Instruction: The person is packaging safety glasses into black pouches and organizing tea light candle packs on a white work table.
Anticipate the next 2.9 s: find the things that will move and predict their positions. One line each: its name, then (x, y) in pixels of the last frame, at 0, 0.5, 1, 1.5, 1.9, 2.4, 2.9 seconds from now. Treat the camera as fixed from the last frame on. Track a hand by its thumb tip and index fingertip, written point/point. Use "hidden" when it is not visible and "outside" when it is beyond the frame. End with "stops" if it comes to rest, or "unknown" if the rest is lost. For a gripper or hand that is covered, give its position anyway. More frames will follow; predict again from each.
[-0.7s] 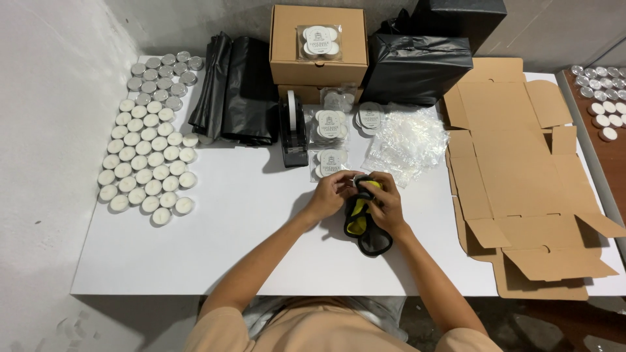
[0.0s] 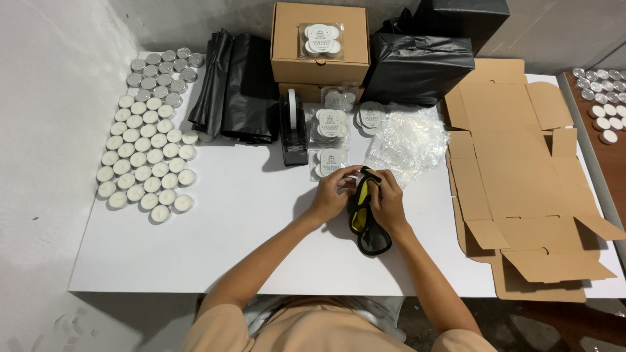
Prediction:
right hand: (373, 179)/(365, 171) (364, 193)/(359, 178) (364, 190)/(359, 176) (363, 190)/(360, 182) (366, 184)/(363, 169) (369, 179)/(362, 186) (366, 182)/(359, 169)

